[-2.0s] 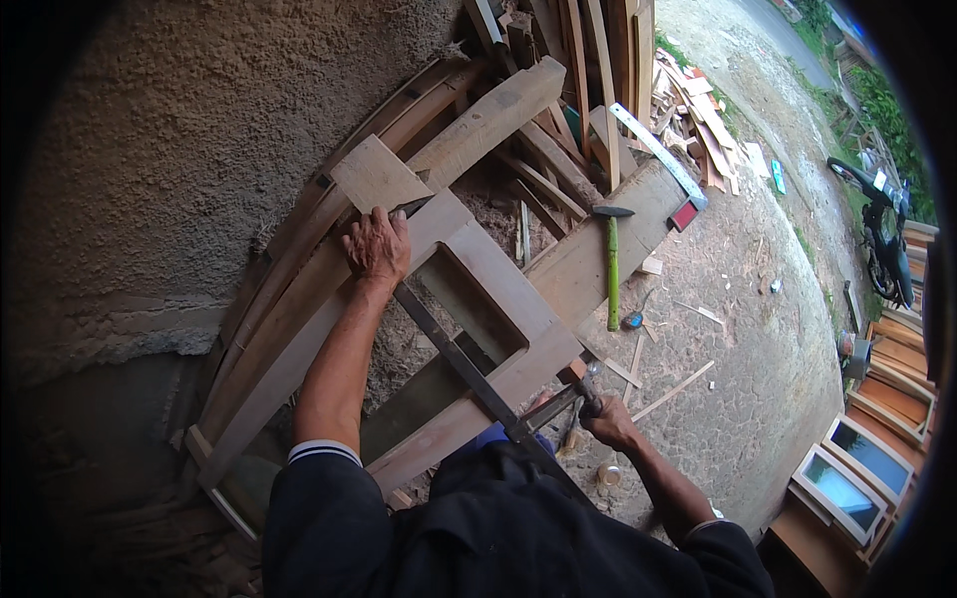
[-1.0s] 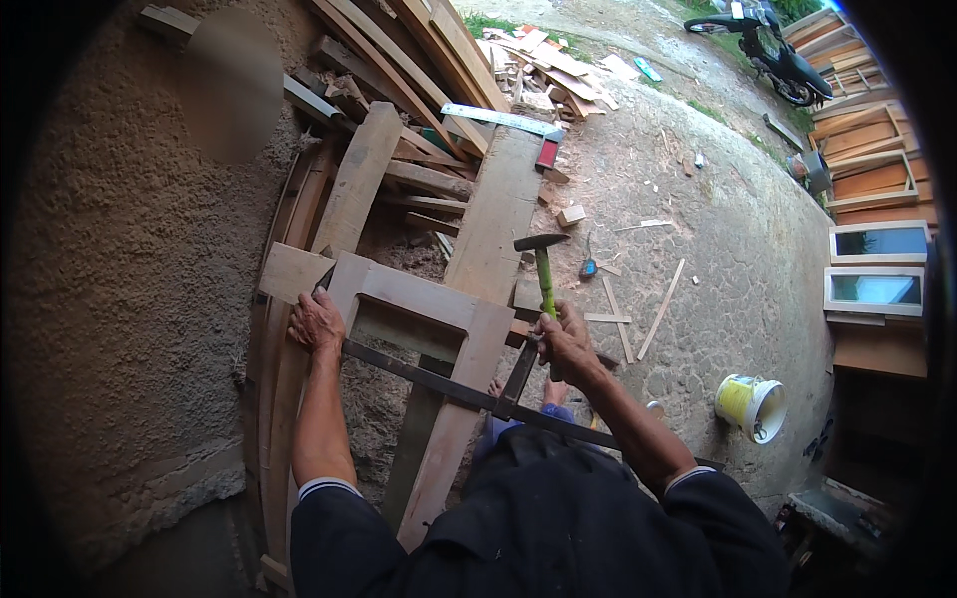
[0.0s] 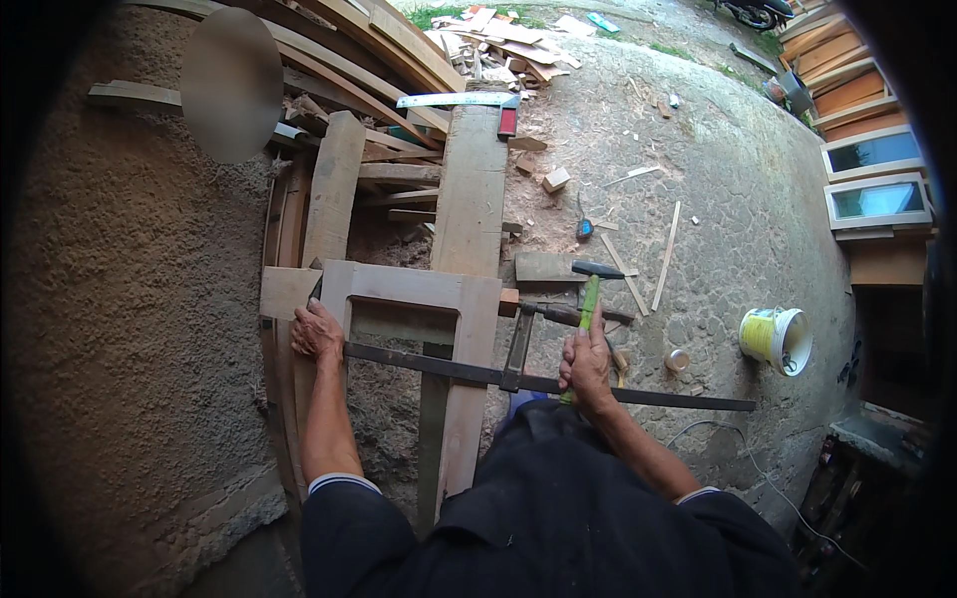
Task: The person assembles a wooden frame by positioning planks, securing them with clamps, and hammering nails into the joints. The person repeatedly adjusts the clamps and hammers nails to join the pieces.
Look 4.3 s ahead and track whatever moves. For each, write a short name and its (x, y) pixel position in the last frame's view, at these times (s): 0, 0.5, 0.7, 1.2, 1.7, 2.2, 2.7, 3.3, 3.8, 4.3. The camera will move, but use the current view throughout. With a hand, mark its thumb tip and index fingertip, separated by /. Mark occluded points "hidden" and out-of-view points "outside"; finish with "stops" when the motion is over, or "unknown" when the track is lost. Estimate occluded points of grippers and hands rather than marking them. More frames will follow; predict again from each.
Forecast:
hammer with green handle: (588, 311) (426, 241) (331, 245) (298, 240) (465, 183) (491, 203) stops
long metal bar clamp: (499, 377) (510, 363) (511, 360) (519, 361) (522, 369) (506, 373) (481, 361) (470, 365) stops
left hand: (315, 300)/(307, 313) (322, 299)/(316, 312) (324, 298)/(319, 311) (326, 299)/(321, 311) (324, 299)/(318, 313) (318, 300)/(311, 312) (345, 315)/(319, 309) (608, 435)/(610, 420) (525, 395)/(525, 401) (535, 333)/(534, 331)
right hand: (554, 345)/(565, 315) (455, 258)/(446, 246) (359, 241)/(344, 235) (322, 244)/(305, 246) (466, 197)/(470, 175) (514, 229)/(522, 200) (597, 415)/(588, 400) (620, 416)/(614, 408) (626, 409)/(623, 404) (635, 371)/(636, 366)

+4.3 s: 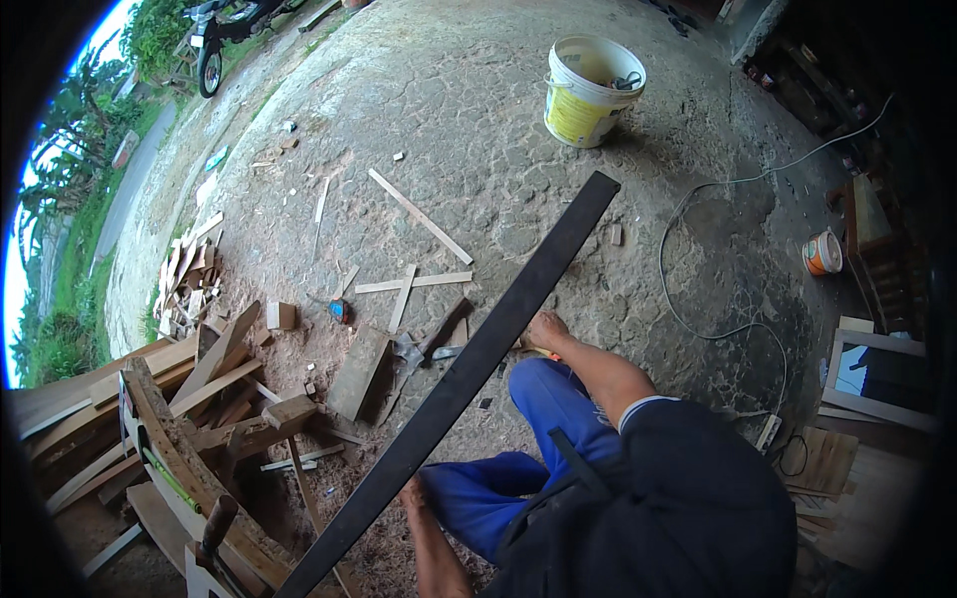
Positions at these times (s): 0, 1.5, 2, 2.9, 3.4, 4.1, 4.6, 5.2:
left hand: (397, 452)/(400, 447) (383, 456)/(383, 453) (384, 457)/(381, 455) (386, 451)/(383, 448) (387, 450)/(383, 447) (388, 441)/(389, 436) (426, 368)/(444, 362) (434, 376)/(455, 370)
right hand: (533, 328)/(530, 322) (528, 314)/(523, 299) (528, 311)/(523, 304) (525, 302)/(521, 294) (533, 308)/(527, 306) (502, 301)/(503, 301) (481, 332)/(473, 327) (531, 296)/(529, 292)

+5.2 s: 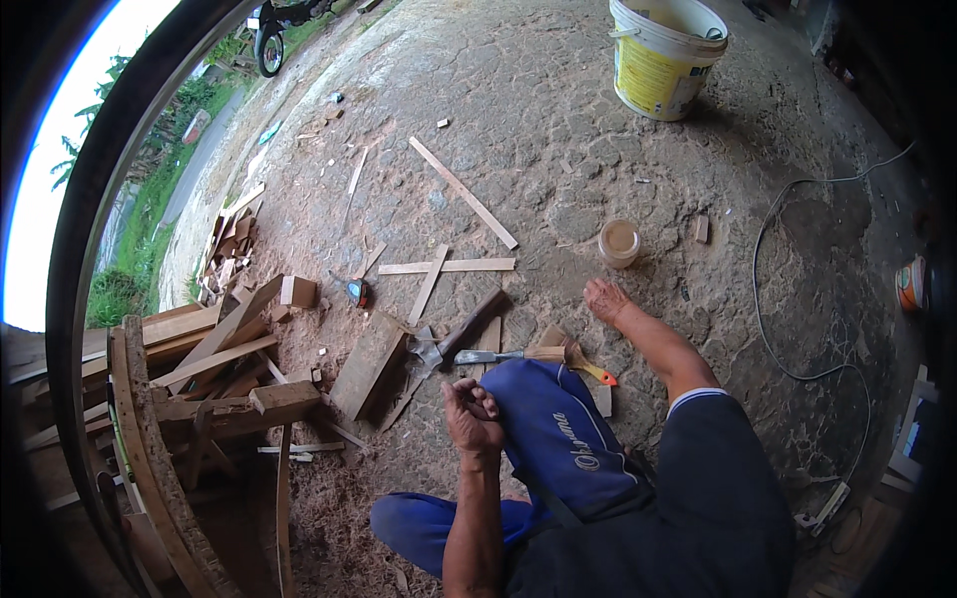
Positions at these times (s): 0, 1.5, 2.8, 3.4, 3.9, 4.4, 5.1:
left hand: (437, 387)/(467, 384) (444, 372)/(469, 376) (454, 367)/(462, 349) (467, 379)/(461, 357) (468, 379)/(462, 357) stops

